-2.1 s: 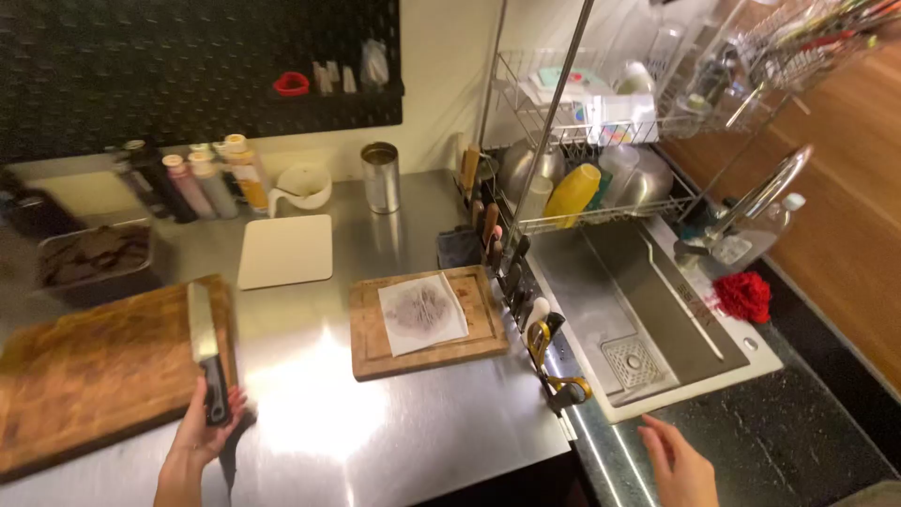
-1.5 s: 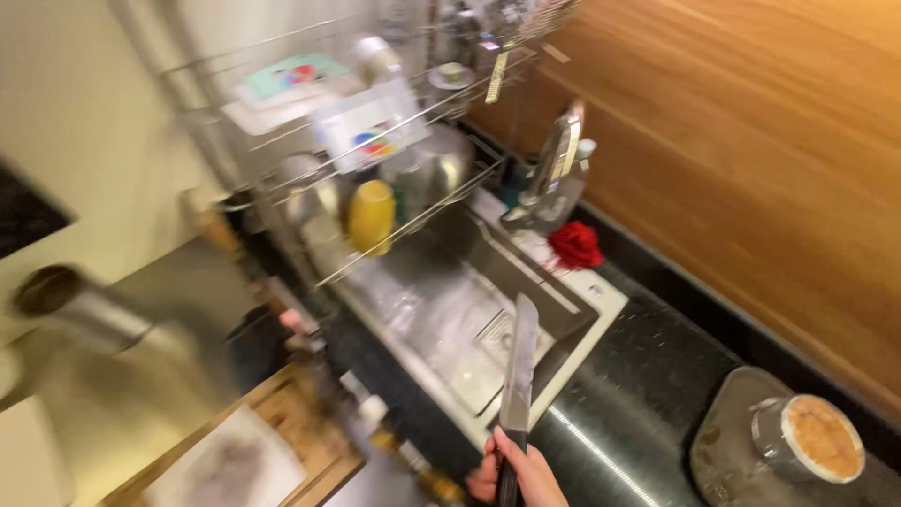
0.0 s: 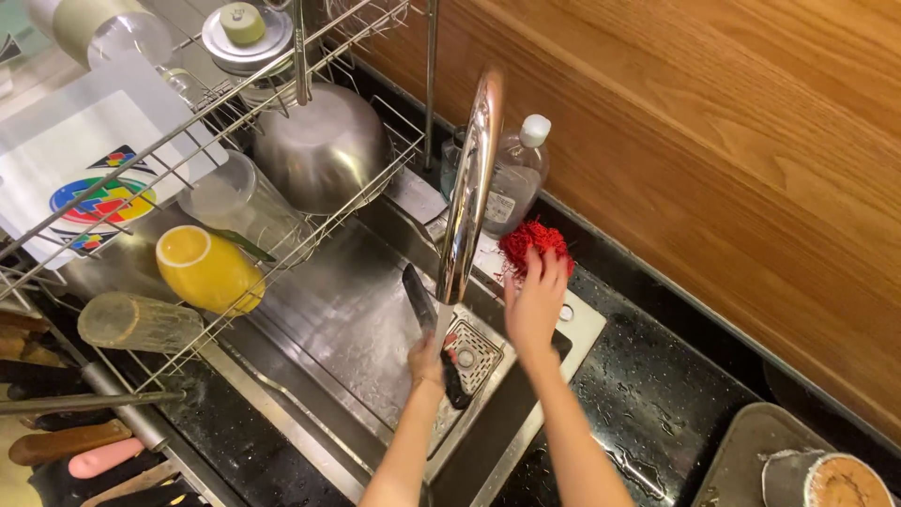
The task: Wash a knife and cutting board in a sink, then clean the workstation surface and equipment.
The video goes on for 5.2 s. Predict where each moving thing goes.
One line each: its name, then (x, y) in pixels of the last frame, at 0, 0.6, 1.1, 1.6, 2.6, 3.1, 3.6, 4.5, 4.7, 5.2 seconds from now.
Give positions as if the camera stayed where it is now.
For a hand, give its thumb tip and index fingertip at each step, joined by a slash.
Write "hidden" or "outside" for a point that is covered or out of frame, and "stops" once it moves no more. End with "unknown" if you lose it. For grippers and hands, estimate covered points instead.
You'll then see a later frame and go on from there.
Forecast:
black-handled knife: (434, 335) (419, 360) (409, 380) (431, 385) (422, 435) (436, 329) (420, 348) (444, 364) (406, 344) (399, 336)
red mesh scrubber: (534, 249) (425, 349) (463, 339) (436, 366) (464, 344) (555, 271) (559, 283) stops
left hand: (436, 330)/(446, 335) (411, 372)/(436, 406) (399, 409)/(416, 428) (434, 434)/(415, 427) (415, 440)/(425, 473) (441, 329)/(453, 335) (418, 331)/(421, 337) (395, 323)/(411, 343) (415, 335)/(420, 356) (412, 336)/(416, 348)
right hand: (503, 278)/(521, 258) (416, 354)/(418, 346) (469, 331)/(456, 329) (433, 354)/(426, 351) (457, 337)/(451, 339) (543, 273)/(569, 261) (421, 338)/(433, 347) (457, 409)/(476, 406) (422, 362)/(430, 364) (415, 374)/(434, 365)

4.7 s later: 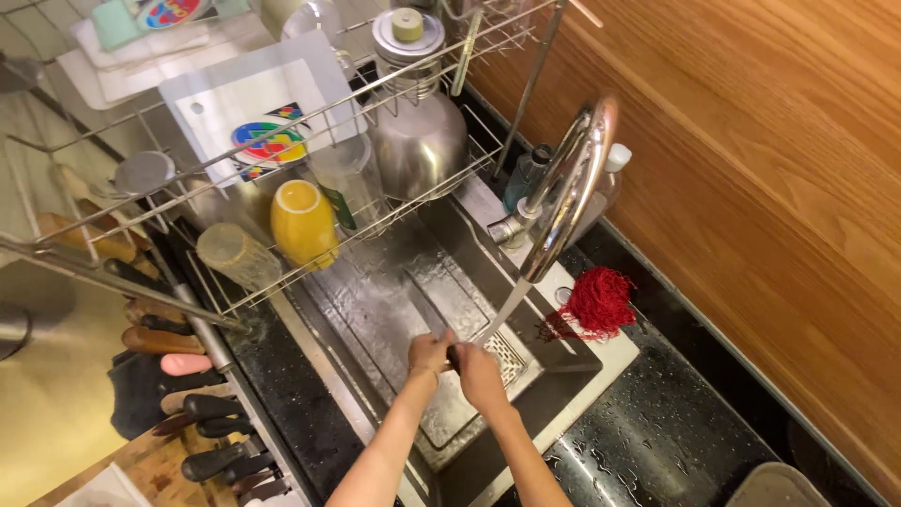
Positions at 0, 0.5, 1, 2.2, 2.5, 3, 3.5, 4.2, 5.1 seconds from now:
black-handled knife: (442, 331) (437, 323) (449, 341) (444, 321) (451, 315) (487, 347) (528, 378) (437, 317) (472, 359)
left hand: (451, 326)/(451, 347) (447, 326)/(448, 339) (467, 335)/(468, 341) (459, 323)/(456, 334) (463, 327)/(461, 338) (489, 329)/(494, 339) (437, 328)/(447, 330) (454, 321)/(460, 327) (417, 357)/(421, 359)
right hand: (457, 349)/(463, 353) (448, 358)/(465, 355) (459, 385)/(480, 372) (467, 368)/(467, 338) (473, 343)/(489, 356) (502, 391)/(515, 383) (545, 396)/(541, 397) (449, 357)/(458, 335) (496, 376)/(507, 376)

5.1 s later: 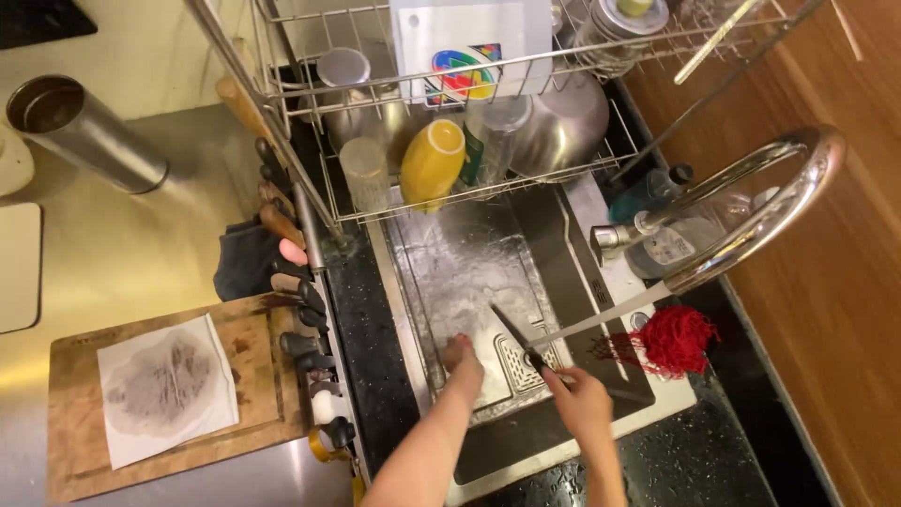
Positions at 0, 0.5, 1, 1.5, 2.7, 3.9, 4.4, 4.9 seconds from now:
black-handled knife: (525, 346) (532, 325) (431, 360) (189, 196) hidden hidden hidden hidden
left hand: (461, 326)/(464, 329) (496, 349)/(504, 351) (514, 379)/(509, 371) (459, 319)/(465, 316) (525, 304)/(533, 326) (612, 234)/(599, 238) (536, 354)/(526, 349) outside
right hand: (546, 371)/(553, 376) (541, 350)/(554, 347) (453, 370)/(483, 343) (230, 200)/(246, 183) (533, 322)/(527, 317) (522, 379)/(539, 372) unknown

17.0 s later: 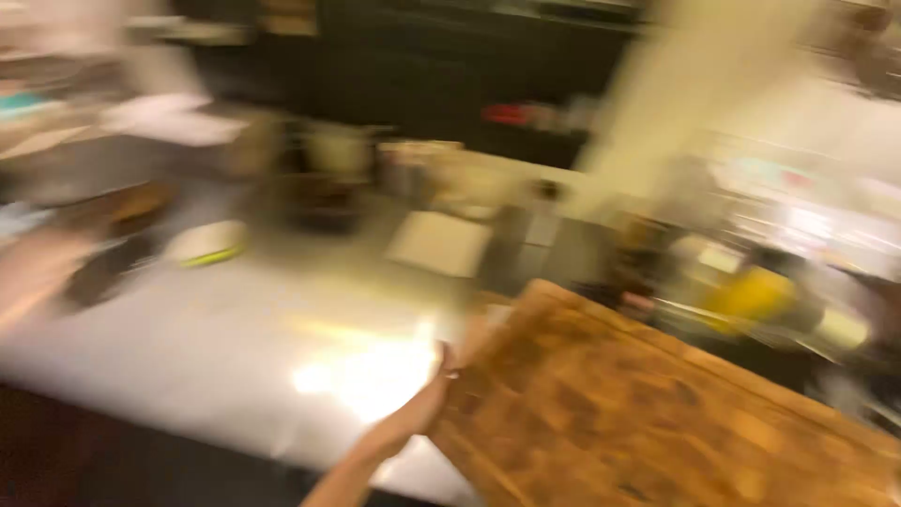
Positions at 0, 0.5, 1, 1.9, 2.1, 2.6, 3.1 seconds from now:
large wooden cutting board: (648, 422) outside outside (802, 495) (803, 492) (819, 469) (833, 475)
left hand: (440, 394)/(444, 388) (821, 405)/(773, 436) outside (790, 467)/(761, 456) (756, 461)/(714, 448) (789, 440)/(775, 432) (823, 429)/(813, 438)

